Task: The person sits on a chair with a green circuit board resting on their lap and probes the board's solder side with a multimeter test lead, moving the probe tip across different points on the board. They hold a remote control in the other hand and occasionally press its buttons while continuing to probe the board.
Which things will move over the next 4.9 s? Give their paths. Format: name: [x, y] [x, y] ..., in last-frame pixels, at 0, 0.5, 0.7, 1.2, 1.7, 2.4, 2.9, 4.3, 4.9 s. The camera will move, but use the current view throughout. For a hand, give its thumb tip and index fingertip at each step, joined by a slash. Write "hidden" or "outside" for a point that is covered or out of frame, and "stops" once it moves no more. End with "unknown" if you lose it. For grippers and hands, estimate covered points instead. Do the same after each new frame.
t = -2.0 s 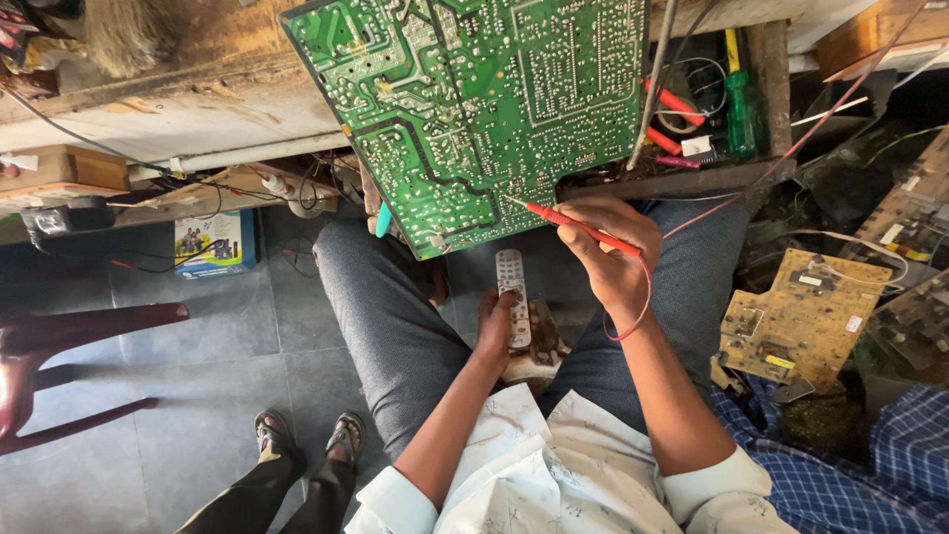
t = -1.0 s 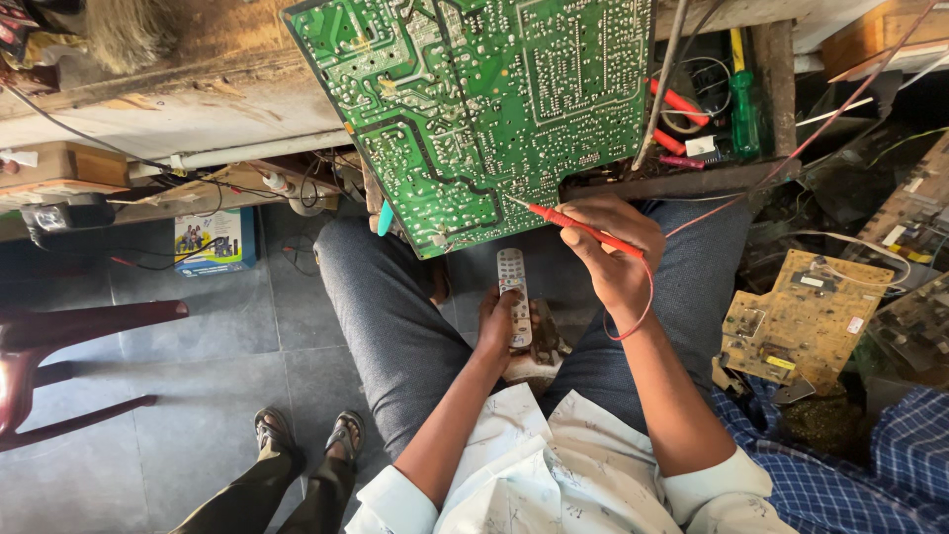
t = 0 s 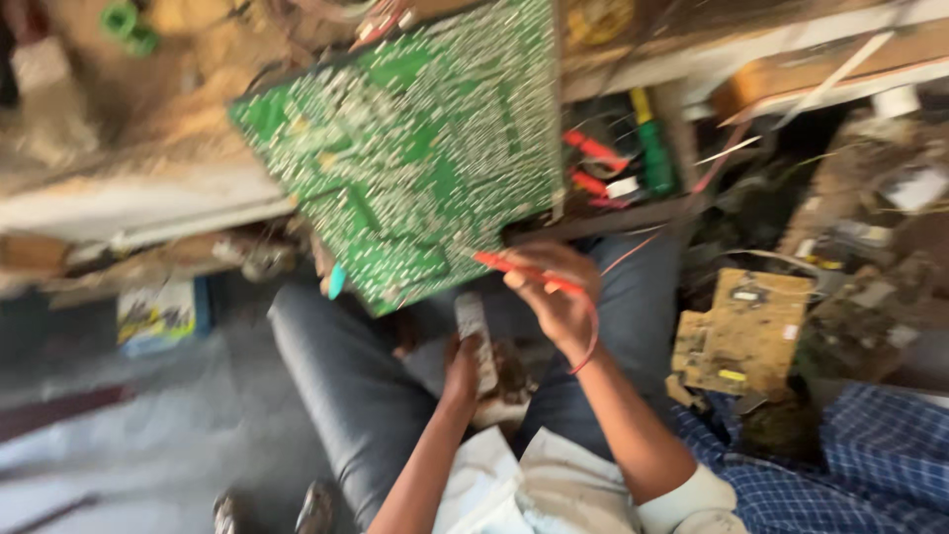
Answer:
red multimeter test probe: [525, 271] [527, 270] [528, 270] [527, 271] [528, 271] [526, 270] [528, 271] outside outside
right hand: [509, 276]/[513, 259] [513, 278]/[511, 257] [514, 275]/[512, 256] [511, 274]/[510, 257] [510, 275]/[510, 253] [510, 274]/[511, 256] [510, 275]/[511, 254] outside outside

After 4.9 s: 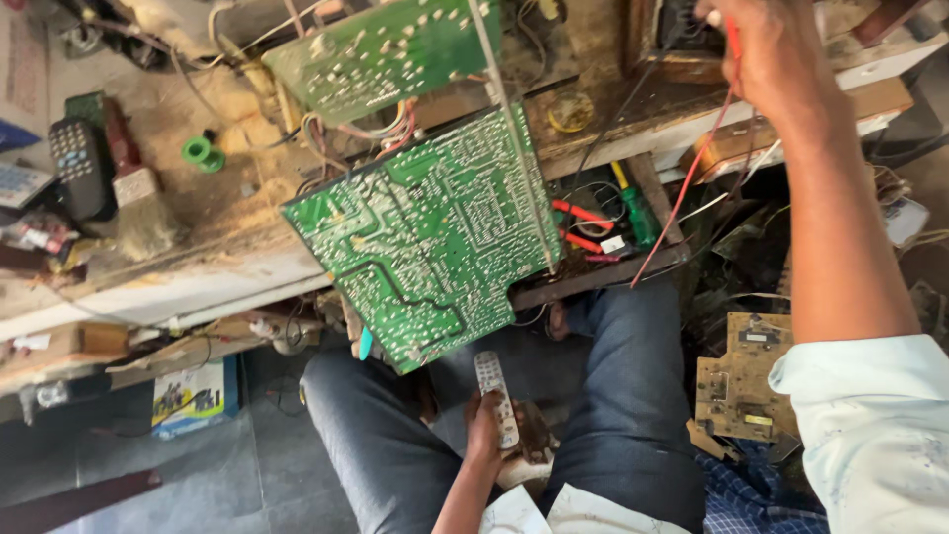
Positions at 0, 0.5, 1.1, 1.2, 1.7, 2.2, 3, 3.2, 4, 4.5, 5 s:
red multimeter test probe: [733, 33] [733, 47] [736, 227] [649, 304] [535, 326] [528, 325] stops
right hand: [720, 27]/[710, 19] [737, 54]/[741, 61] [741, 248]/[738, 220] [634, 290]/[622, 307] [519, 332]/[511, 314] [511, 328]/[504, 311] stops

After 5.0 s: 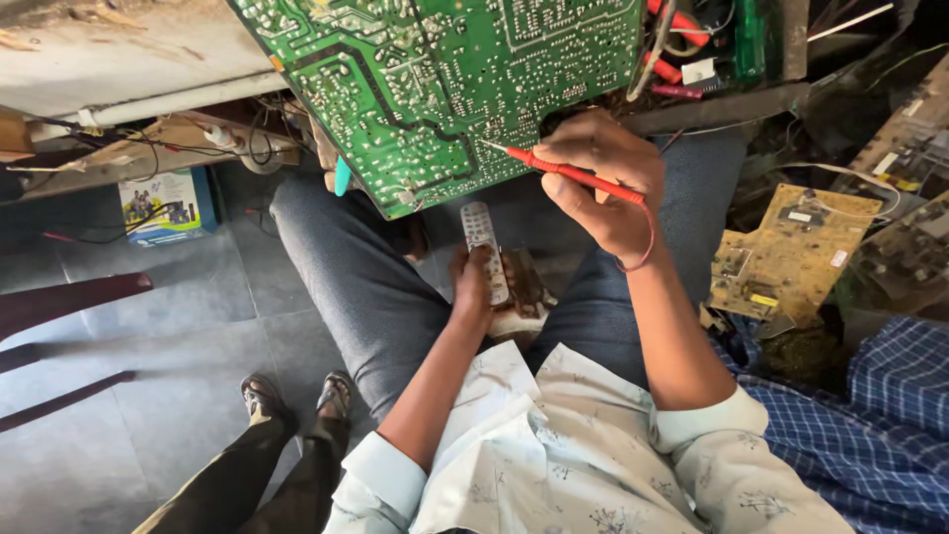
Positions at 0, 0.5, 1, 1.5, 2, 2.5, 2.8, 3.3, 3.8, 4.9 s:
white remote control: [485, 254] [495, 250] [509, 262] [505, 282] [495, 282] [499, 284] [500, 284] [495, 283] [512, 275] [500, 265]
left hand: [486, 249]/[489, 248] [498, 249]/[504, 241] [507, 254]/[511, 233] [488, 234]/[517, 256] [467, 235]/[501, 257] [477, 235]/[507, 259] [481, 235]/[508, 260] [468, 235]/[499, 256] [516, 259]/[519, 255] [509, 255]/[503, 242]

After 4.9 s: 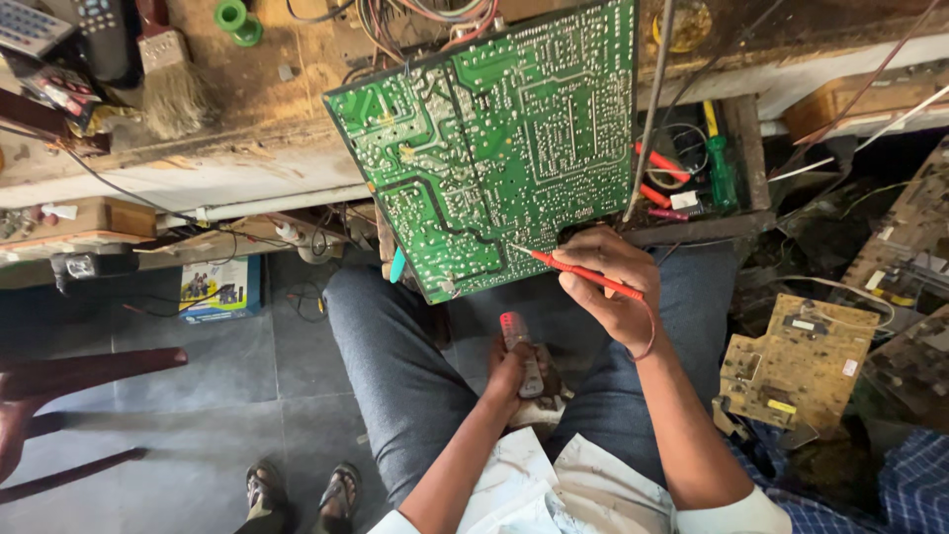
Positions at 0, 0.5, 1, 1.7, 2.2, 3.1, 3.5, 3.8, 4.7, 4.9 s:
white remote control: [520, 355] [522, 354] [522, 355] [518, 322] [519, 333] [521, 352] stops
left hand: [528, 345]/[523, 333] [530, 345]/[526, 336] [529, 346]/[524, 335] [533, 311]/[527, 299] unknown

